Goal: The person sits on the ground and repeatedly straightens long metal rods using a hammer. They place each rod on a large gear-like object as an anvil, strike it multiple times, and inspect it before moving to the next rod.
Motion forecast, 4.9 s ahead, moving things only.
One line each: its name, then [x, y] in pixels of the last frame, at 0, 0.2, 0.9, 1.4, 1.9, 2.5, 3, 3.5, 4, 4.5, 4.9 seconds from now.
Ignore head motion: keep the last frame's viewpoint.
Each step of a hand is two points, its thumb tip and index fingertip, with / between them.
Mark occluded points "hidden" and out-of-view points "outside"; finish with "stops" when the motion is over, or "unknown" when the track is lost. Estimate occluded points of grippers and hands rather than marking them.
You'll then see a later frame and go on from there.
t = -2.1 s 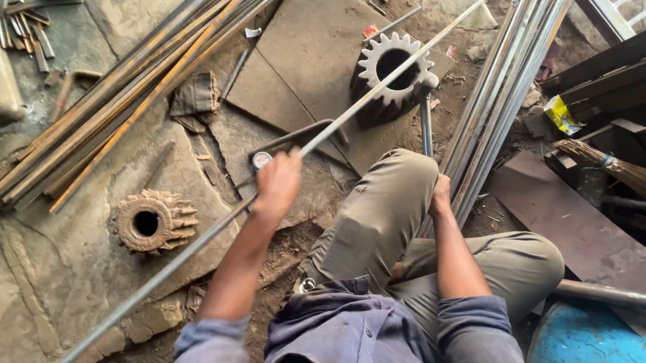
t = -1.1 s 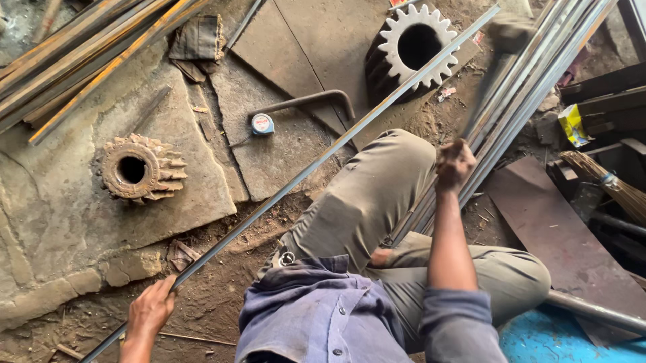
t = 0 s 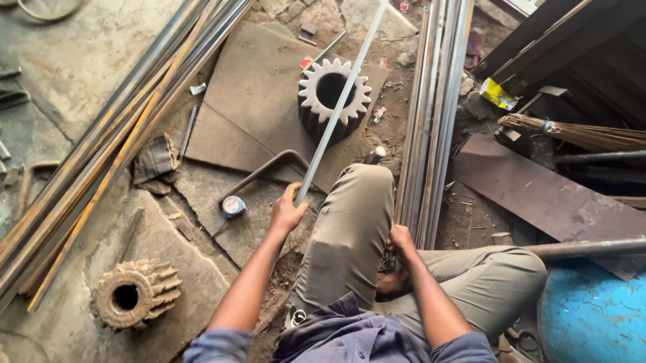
long grey metal rod: [338, 109] [341, 103] [540, 83] [539, 71] [529, 66] [504, 55] [352, 121] [342, 119] [336, 132] [320, 78] outside
metal-handled hammer: [384, 176] [373, 186] [370, 162] [365, 160] [365, 161] [363, 159] [362, 173] [395, 184] [416, 196] stops
left hand: [305, 204]/[299, 186] [311, 194]/[307, 185] [552, 171]/[583, 207] [553, 147]/[602, 183] [547, 151]/[583, 205] [521, 156]/[549, 198] [322, 234]/[330, 231] [307, 218]/[301, 215] [258, 282]/[255, 282] [256, 276]/[252, 276] [295, 195]/[279, 174]
right hand: [389, 217]/[387, 233] [384, 225]/[385, 237] [399, 224]/[390, 219] [407, 221]/[392, 217] [394, 223]/[395, 217] [386, 225]/[396, 214] [389, 232]/[397, 221] [399, 206]/[406, 205] [344, 123]/[342, 132] [325, 76]/[315, 84] outside

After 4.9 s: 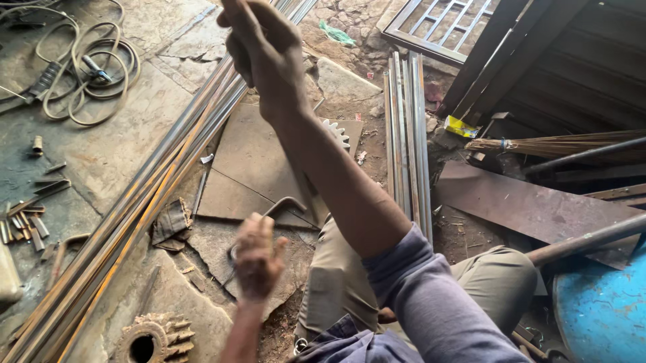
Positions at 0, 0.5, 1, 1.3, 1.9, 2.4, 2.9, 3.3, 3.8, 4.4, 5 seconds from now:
long grey metal rod: [260, 71] [183, 193] [244, 176] [253, 174] [276, 180] [204, 211] [260, 233] [272, 252] [281, 268] [291, 248] [302, 236]
metal-handled hammer: [389, 225] [389, 225] [389, 225] [389, 225] [389, 225] [366, 218] [355, 223] [360, 224] [344, 157] [334, 164] [331, 169]
right hand: [236, 13]/[222, 29] [179, 193]/[175, 189] [221, 186]/[228, 187] [273, 125]/[278, 141] [354, 151]/[357, 145] [380, 243]/[387, 232] [363, 223]/[352, 232] [365, 227]/[362, 233] [372, 183]/[370, 192] [361, 183]/[360, 179] [357, 188]/[359, 187]

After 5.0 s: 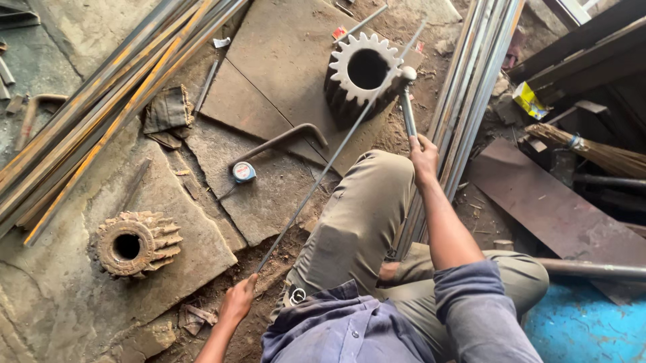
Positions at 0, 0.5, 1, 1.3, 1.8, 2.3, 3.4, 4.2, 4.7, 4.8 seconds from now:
long grey metal rod: [328, 166] [317, 180] [311, 186] [309, 192] [324, 172] [325, 167] [314, 173] [232, 159] [367, 169] [374, 164]
metal-handled hammer: [409, 116] [446, 88] [411, 92] [421, 81] [430, 120] [501, 65] [429, 122] [411, 166] [410, 153] [410, 150]
left hand: [254, 274]/[251, 294] [223, 300]/[213, 329] [217, 310]/[204, 342] [212, 315]/[197, 347] [227, 294]/[220, 321] [232, 296]/[223, 314] [224, 307]/[214, 321] [224, 167]/[211, 167] [348, 94]/[329, 95] [341, 93]/[324, 92]
right hand: [413, 138]/[413, 137] [442, 125]/[432, 135] [421, 119]/[417, 116] [421, 115]/[422, 108] [427, 141]/[417, 146] [471, 108]/[458, 109] [426, 146]/[416, 158] [409, 184]/[410, 186] [406, 197]/[403, 194] [405, 200]/[402, 200]

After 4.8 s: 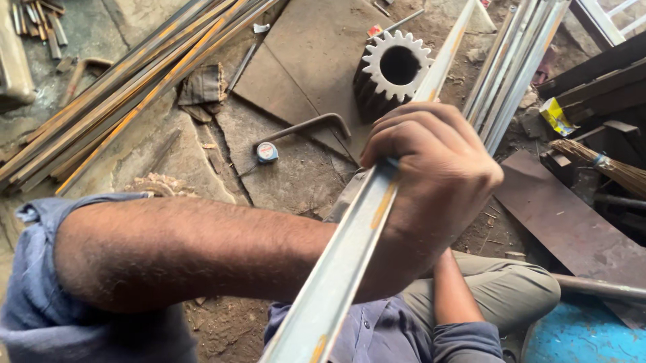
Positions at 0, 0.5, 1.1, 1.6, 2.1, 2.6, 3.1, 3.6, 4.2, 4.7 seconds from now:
long grey metal rod: [394, 151] [338, 130] [313, 179] [327, 179] [386, 102] [419, 82] outside outside outside [492, 73]
metal-handled hammer: [424, 158] [424, 145] [451, 120] [434, 112] [430, 149] [426, 195] [430, 149] [425, 148] [427, 146] [436, 149]
left hand: [370, 81]/[354, 78] [348, 120]/[342, 108] [251, 245]/[253, 243] [245, 268]/[248, 256] [348, 152]/[355, 127] [370, 151]/[370, 145] [622, 193]/[621, 233] outside outside [409, 168]/[425, 184]
right hand: [414, 209]/[411, 209] [424, 201]/[418, 217] [455, 163]/[440, 176] [440, 145]/[435, 163] [416, 215]/[413, 219] [418, 214]/[419, 221] [418, 216]/[420, 219] [420, 217]/[420, 223] [421, 214]/[419, 224] [422, 210]/[416, 222]

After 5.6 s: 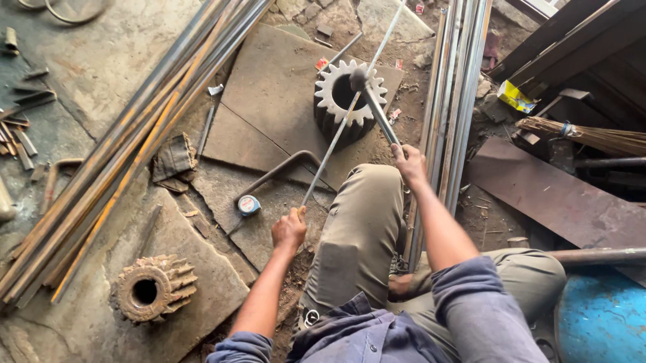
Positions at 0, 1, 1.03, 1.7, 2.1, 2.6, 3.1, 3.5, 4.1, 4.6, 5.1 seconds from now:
long grey metal rod: [355, 101] [395, 53] [395, 54] [521, 91] [494, 131] [467, 141] [477, 146] [481, 155] hidden hidden hidden
metal-handled hammer: [380, 116] [417, 189] [418, 190] [451, 198] [451, 198] [451, 198] [451, 198] [451, 198] [451, 198] [451, 198] [416, 169]
left hand: [301, 208]/[296, 218] [286, 184]/[277, 191] [285, 183]/[276, 190] [523, 215]/[505, 224] [454, 154]/[448, 159] [397, 153]/[384, 163] [398, 157]/[384, 163] [431, 144]/[423, 145] outside [505, 8]/outside [446, 30]/outside
right hand: [395, 143]/[395, 155] [414, 198]/[428, 191] [417, 194]/[431, 188] [496, 113]/[489, 108] [468, 252]/[473, 258] [448, 311]/[452, 310] [440, 257]/[442, 254] [444, 251]/[444, 253] [480, 232]/[474, 241] [578, 151]/[562, 148] [395, 176]/[401, 177]

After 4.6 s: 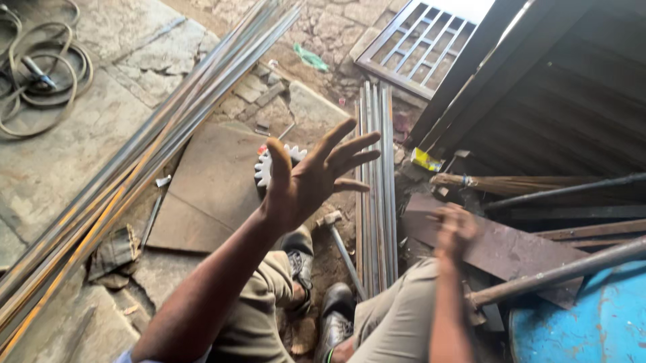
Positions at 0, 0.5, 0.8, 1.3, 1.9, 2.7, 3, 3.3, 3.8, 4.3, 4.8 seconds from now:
left hand: [267, 144]/[354, 118] [240, 158]/[322, 124] [248, 159]/[326, 125] [239, 166]/[323, 121] [238, 166]/[318, 124] [269, 162]/[345, 139] [268, 152]/[334, 138] [270, 147]/[330, 137] [273, 145]/[327, 136] [271, 145]/[325, 137] [297, 153]/[321, 140]
right hand: [449, 211]/[440, 211] [329, 257]/[336, 256] [327, 262]/[335, 261] [325, 268]/[334, 266] [325, 271]/[337, 264] stops

